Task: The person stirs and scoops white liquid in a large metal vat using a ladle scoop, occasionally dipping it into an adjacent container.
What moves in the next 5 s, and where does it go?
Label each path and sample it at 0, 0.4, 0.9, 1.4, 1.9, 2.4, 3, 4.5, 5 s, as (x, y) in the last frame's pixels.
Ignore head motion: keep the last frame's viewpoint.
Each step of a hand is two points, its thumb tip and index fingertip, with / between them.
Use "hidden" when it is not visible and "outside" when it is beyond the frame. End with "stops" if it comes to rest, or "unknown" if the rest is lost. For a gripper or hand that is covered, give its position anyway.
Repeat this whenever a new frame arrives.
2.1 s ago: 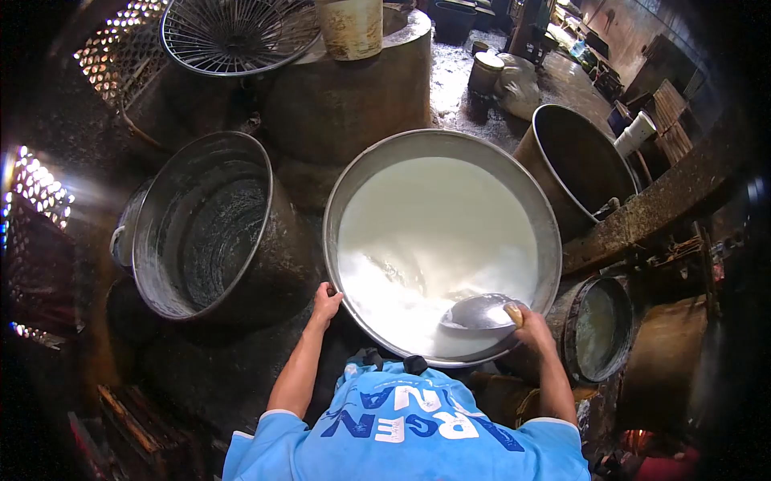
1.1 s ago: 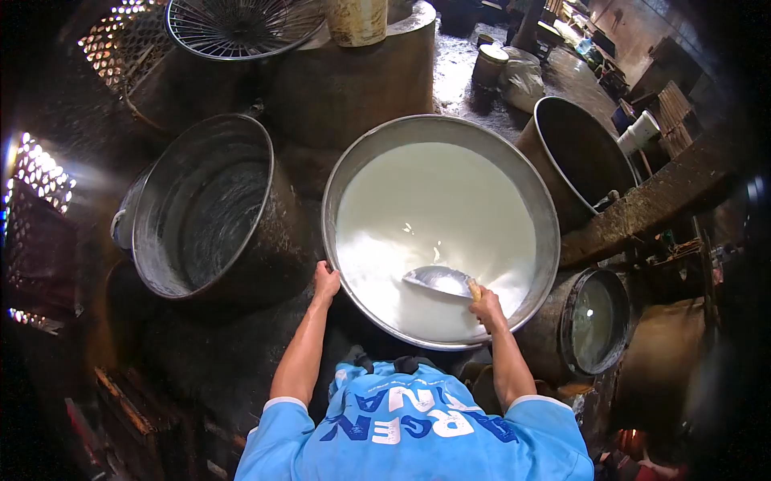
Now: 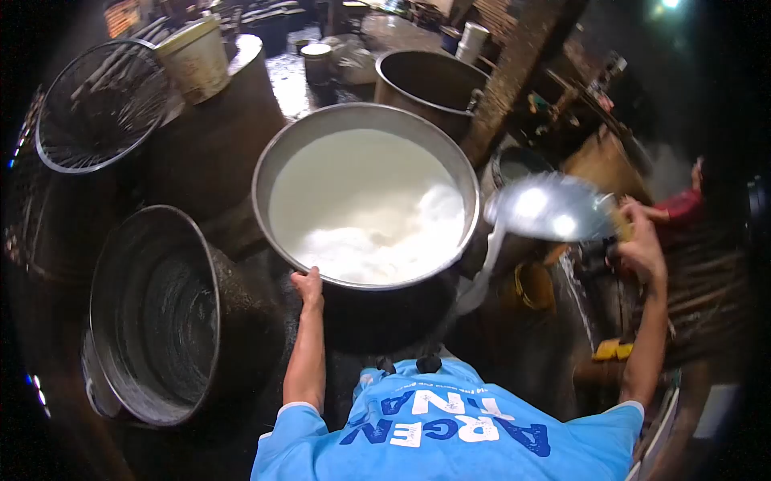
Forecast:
metal ladle scoop with wooden handle: (557, 209) (640, 265) (589, 228) (525, 181) (513, 192) (519, 183) (529, 168) (497, 129) (526, 181)
left hand: (315, 267)/(304, 271) (314, 268)/(305, 273) (307, 272)/(302, 274) (386, 287)/(371, 293) (399, 279)/(376, 291) (388, 296)/(372, 297) (394, 289)/(386, 288) (395, 288)/(388, 292) (414, 283)/(408, 292)
right hand: (620, 243)/(620, 216) (607, 306)/(613, 309) (577, 268)/(580, 271) (547, 201)/(549, 202) (512, 218)/(512, 220) (526, 215)/(528, 214) (558, 198)/(559, 197) (520, 156)/(525, 156) (546, 198)/(549, 198)

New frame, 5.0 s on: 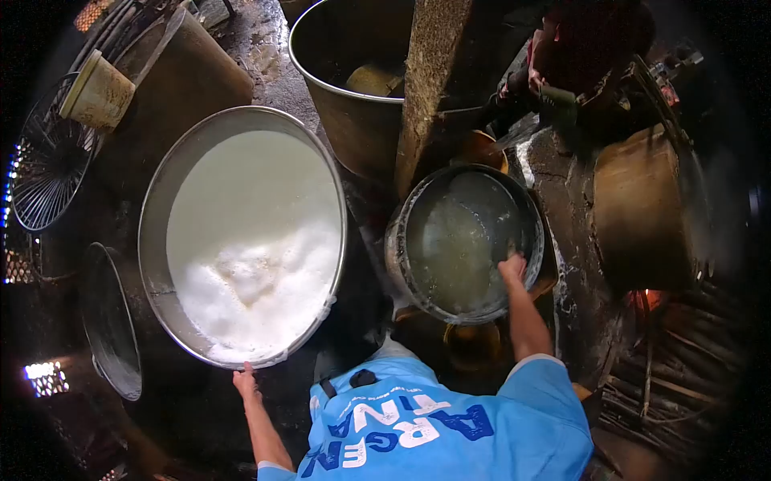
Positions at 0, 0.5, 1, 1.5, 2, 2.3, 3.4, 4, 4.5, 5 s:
metal ladle scoop with wooden handle: (484, 222) (455, 231) (475, 229) (415, 250) (229, 278) (224, 270) (492, 214) (451, 231) (464, 230) (437, 241)
left hand: (249, 364)/(247, 367) (248, 363)/(246, 365) (250, 362)/(248, 365) (249, 362)/(244, 363) (213, 400)/(213, 396) (226, 423)/(228, 419) (248, 361)/(248, 365) stops
right hand: (505, 263)/(514, 260) (442, 274)/(442, 276) (479, 288)/(479, 288) (456, 320)/(460, 317) (265, 331)/(266, 330) (252, 312)/(252, 314) (520, 256)/(528, 255) (436, 277)/(438, 279) (476, 288)/(478, 287) (475, 307)/(476, 309)

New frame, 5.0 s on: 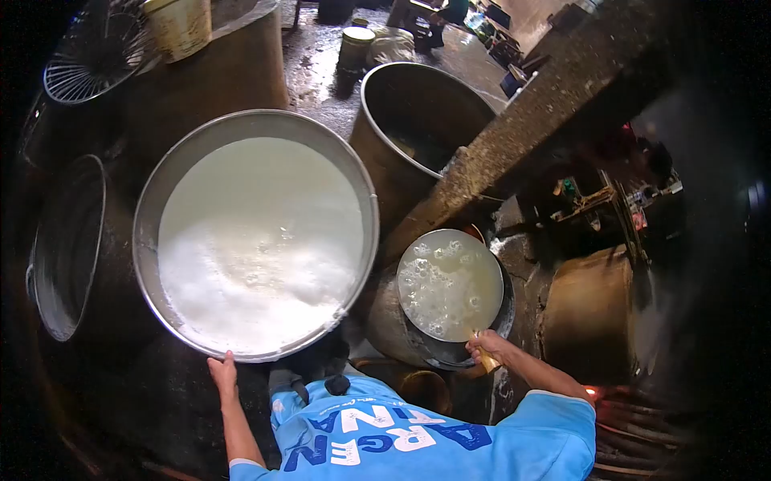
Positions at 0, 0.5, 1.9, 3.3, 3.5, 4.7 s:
metal ladle scoop with wooden handle: (451, 287) (272, 256) (301, 230) (180, 255) (209, 273) (295, 225)
left hand: (229, 352)/(221, 356) (182, 363)/(181, 362) (198, 371)/(197, 368) (175, 413)/(179, 413) (149, 363)/(152, 363) (202, 415)/(207, 415)
right hand: (469, 344)/(470, 345) (290, 322)/(292, 321) (330, 266)/(332, 266) (199, 251)/(204, 249) (234, 275)/(235, 269) (335, 236)/(336, 228)

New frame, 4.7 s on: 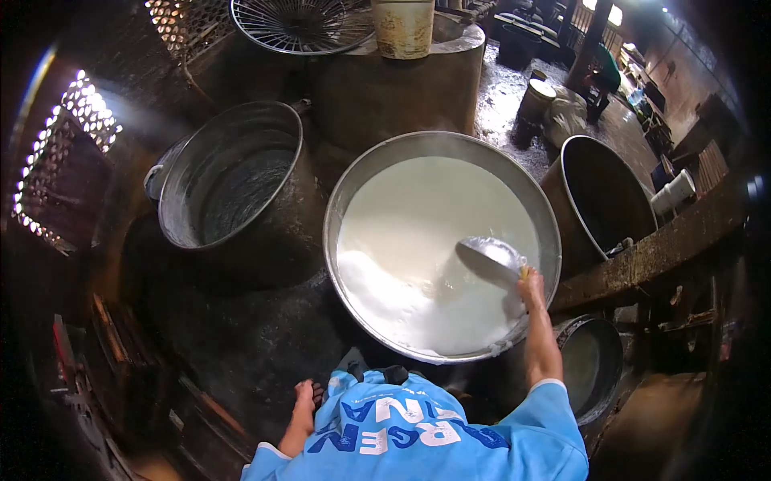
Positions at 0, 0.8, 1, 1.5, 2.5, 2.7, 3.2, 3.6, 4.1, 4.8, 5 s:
metal ladle scoop with wooden handle: (494, 256) (378, 255) (373, 214) (383, 226) (492, 284) (513, 245) (442, 270) (387, 271) (369, 188) (413, 270) (437, 301)
left hand: (310, 379)/(314, 381) (283, 301)/(286, 301) (278, 306)/(281, 306) (274, 354)/(277, 355) (310, 361)/(315, 360) (307, 379)/(312, 378) (300, 351)/(305, 349) (289, 326)/(294, 324) (275, 326)/(279, 327) (281, 332)/(285, 333) (291, 323)/(297, 321)
right hand: (525, 278)/(526, 272) (408, 294)/(414, 280) (405, 250)/(412, 236) (410, 238)/(415, 233) (537, 309)/(535, 292) (538, 279)/(540, 269) (469, 302)/(471, 295) (409, 309)/(414, 297) (400, 212)/(403, 196) (439, 282)/(442, 280) (463, 314)/(467, 310)

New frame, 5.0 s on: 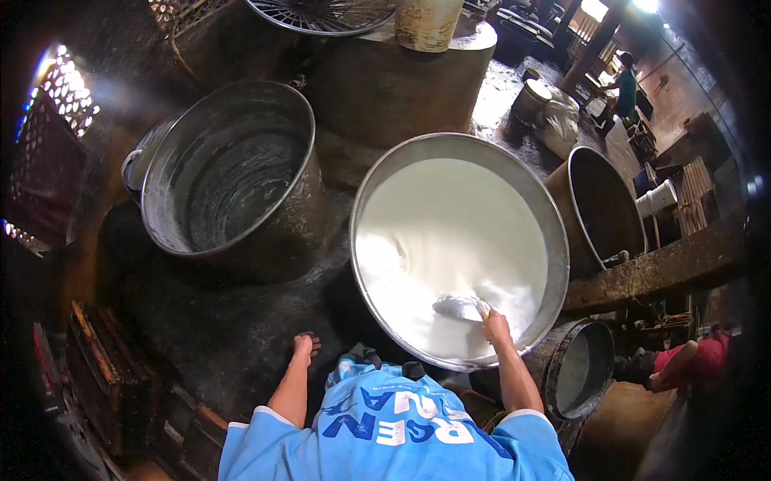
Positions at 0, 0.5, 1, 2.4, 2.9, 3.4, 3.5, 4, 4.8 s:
metal ladle scoop with wooden handle: (460, 309) (528, 289) (489, 274) (415, 238) (459, 310) (525, 296) (532, 272) (477, 281) (415, 253)
left hand: (308, 336)/(313, 333) (331, 366)/(335, 363) (325, 378)/(329, 375) (288, 352)/(290, 353) (307, 333)/(313, 331) (330, 363)/(334, 361) (329, 370)/(333, 368) (323, 371)/(328, 368) (293, 334)/(297, 334)
right hand: (487, 322)/(489, 318) (565, 316)/(566, 298) (515, 306)/(516, 301) (448, 256)/(450, 254) (480, 326)/(485, 323) (565, 324)/(563, 307) (562, 301)/(565, 285) (501, 312)/(503, 305) (455, 297)/(454, 278)

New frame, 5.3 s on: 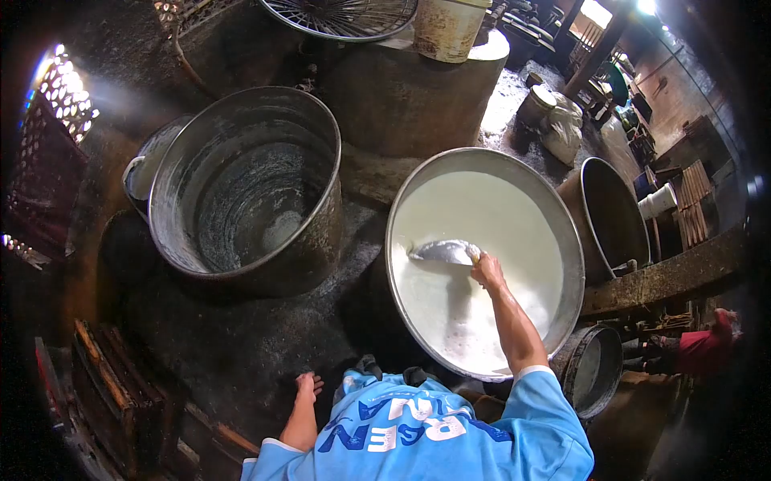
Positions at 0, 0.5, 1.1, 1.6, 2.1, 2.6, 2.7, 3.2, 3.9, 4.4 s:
metal ladle scoop with wooden handle: (447, 251) (477, 317) (553, 313) (513, 288) (460, 306) (456, 247) (453, 221) (456, 271) (526, 336) (547, 279)
left hand: (312, 372)/(314, 372) (330, 358)/(333, 356) (366, 374)/(368, 373) (355, 391)/(360, 387) (341, 371)/(345, 367) (322, 353)/(324, 352) (319, 354)/(321, 354) (320, 365)/(322, 365) (363, 359)/(365, 356) (363, 381)/(366, 378)
right hand: (475, 268)/(478, 264) (502, 330)/(502, 324) (584, 335)/(583, 318) (535, 316)/(535, 311) (485, 339)/(486, 328) (495, 292)/(495, 268) (491, 259)/(493, 237) (488, 287)/(489, 284) (558, 353)/(557, 337) (566, 309)/(568, 297)

